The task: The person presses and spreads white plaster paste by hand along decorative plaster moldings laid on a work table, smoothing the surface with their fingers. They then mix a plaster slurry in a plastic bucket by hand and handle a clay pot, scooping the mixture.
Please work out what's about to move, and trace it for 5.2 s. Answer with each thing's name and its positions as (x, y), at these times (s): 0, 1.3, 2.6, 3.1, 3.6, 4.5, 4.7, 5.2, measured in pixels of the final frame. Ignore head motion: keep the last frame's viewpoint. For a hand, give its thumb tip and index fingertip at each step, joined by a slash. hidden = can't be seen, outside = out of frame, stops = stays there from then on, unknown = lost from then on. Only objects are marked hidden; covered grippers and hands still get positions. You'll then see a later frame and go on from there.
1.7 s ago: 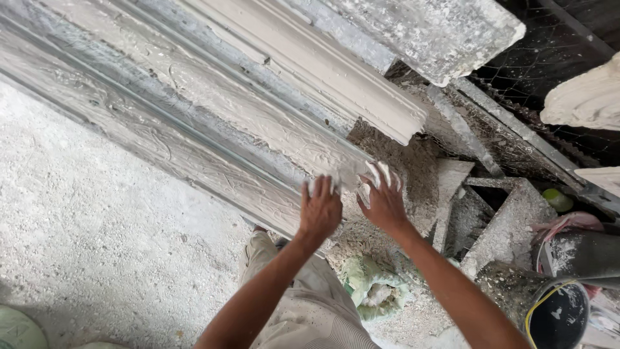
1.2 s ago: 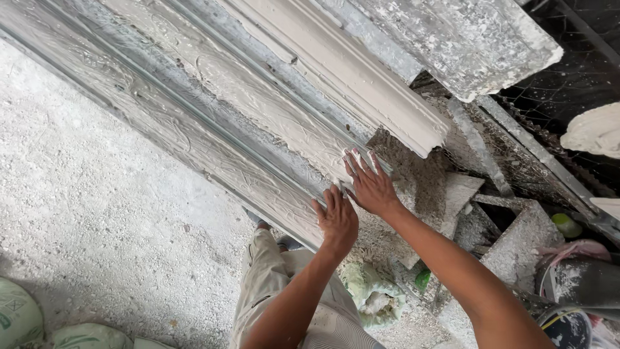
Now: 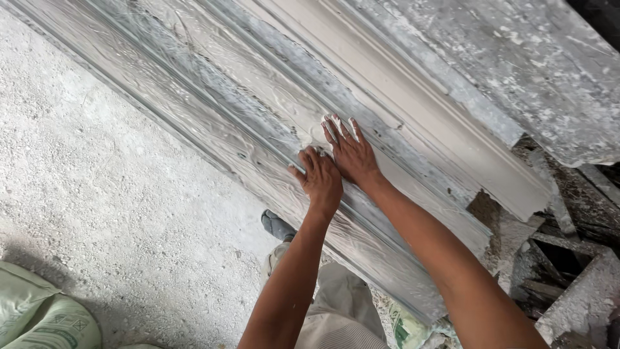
left hand: (328, 173)/(322, 157) (195, 57)/(187, 52) (169, 43)/(164, 38) outside (133, 17)/(131, 17) outside outside outside
right hand: (330, 152)/(326, 123) (192, 45)/outside (168, 23)/outside outside (161, 23)/outside outside outside outside

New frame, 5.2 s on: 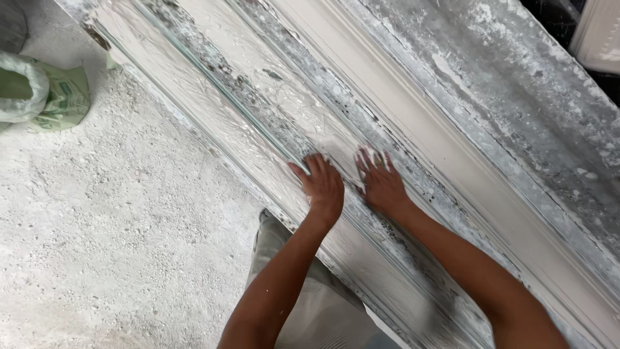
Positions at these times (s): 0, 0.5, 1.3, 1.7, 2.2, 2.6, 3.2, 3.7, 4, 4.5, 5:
left hand: (329, 184)/(321, 174) (274, 122)/(267, 114) (268, 129)/(263, 114) (240, 89)/(228, 78) (189, 21)/(182, 19) outside (326, 119)/(323, 110) (467, 279)/(483, 268) (517, 336)/(520, 322) outside outside
right hand: (357, 189)/(359, 156) (281, 105)/(279, 70) (301, 132)/(305, 98) (232, 67)/(234, 31) (191, 27)/outside (203, 36)/(222, 7) (331, 153)/(352, 130) (454, 262)/(466, 251) (516, 328)/(538, 313) outside outside

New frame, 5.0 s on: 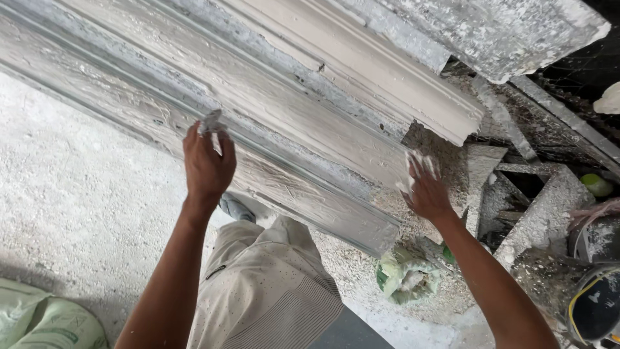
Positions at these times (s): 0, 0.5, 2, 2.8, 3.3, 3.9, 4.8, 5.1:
left hand: (223, 133)/(219, 117) (236, 157)/(234, 146) outside outside outside outside outside outside
right hand: (404, 192)/(417, 189) (408, 197)/(423, 195) outside outside outside outside outside outside

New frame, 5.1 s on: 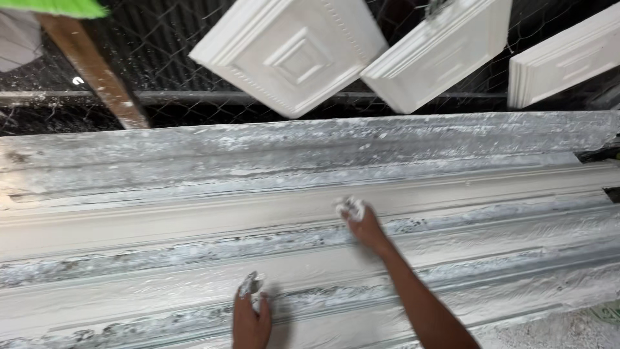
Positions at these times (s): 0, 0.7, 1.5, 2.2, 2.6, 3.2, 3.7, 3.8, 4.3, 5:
thin bent wire loop: hidden hidden outside (271, 220) (188, 347) outside outside outside outside outside
thin bent wire loop: hidden hidden outside (273, 222) (201, 342) (29, 320) outside outside outside outside
left hand: (262, 294)/(254, 276) (314, 264)/(308, 246) (327, 260)/(322, 246) (288, 292)/(280, 281) outside outside outside outside outside outside
right hand: (341, 210)/(341, 206) (406, 22)/(418, 8) (468, 2)/outside (301, 239)/(297, 225) (229, 342)/(226, 321) (54, 325)/(50, 312) outside outside outside outside

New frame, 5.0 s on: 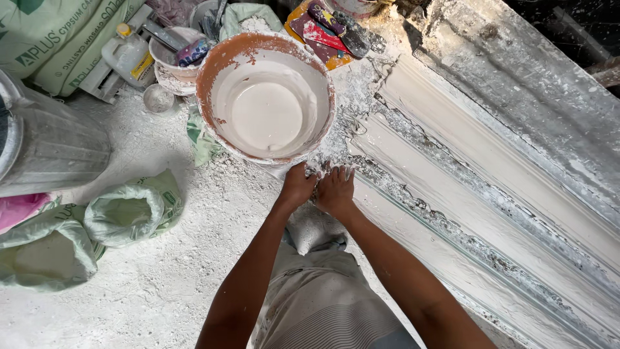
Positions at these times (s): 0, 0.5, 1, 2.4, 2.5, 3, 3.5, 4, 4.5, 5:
thin bent wire loop: (321, 174) (322, 170) (328, 175) (337, 179) (341, 182) (342, 185) (329, 183) stops
left hand: (318, 174)/(314, 168) (315, 167)/(309, 156) (318, 183)/(313, 180) (338, 209)/(329, 196) (346, 213)/(339, 197) (342, 214)/(334, 205) (338, 212)/(329, 200) (326, 209)/(327, 196) (331, 197)/(319, 185) (398, 253)/(383, 249)
right hand: (319, 194)/(324, 171) (328, 178)/(329, 169) (366, 185)/(370, 178) (400, 238)/(403, 230) (418, 248)/(420, 241) (413, 247)/(414, 242) (371, 233)/(388, 212) (322, 196)/(334, 171) (397, 246)/(417, 227) (445, 279)/(451, 251)

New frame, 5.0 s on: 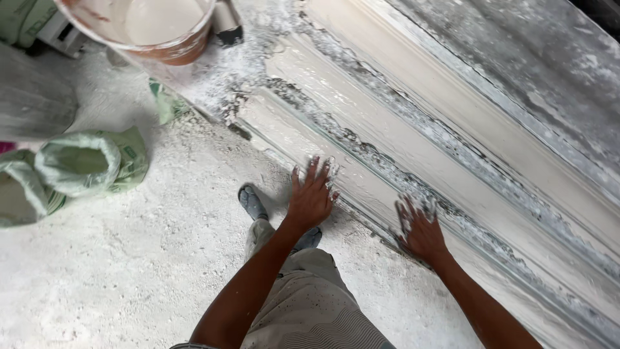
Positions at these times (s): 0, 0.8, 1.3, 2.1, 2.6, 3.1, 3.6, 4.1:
left hand: (333, 194)/(322, 192) (247, 174)/(245, 174) (275, 136)/(270, 129) (266, 139)/(261, 138) (304, 158)/(301, 146) (264, 45)/(263, 45) (279, 44)/(274, 44) (281, 64)/(274, 60)
right hand: (391, 229)/(400, 200) (266, 120)/(257, 106) (325, 159)/(324, 146) (311, 75)/(296, 75) (373, 127)/(362, 130) (327, 99)/(334, 100) (297, 66)/(297, 54) (282, 83)/(296, 61)

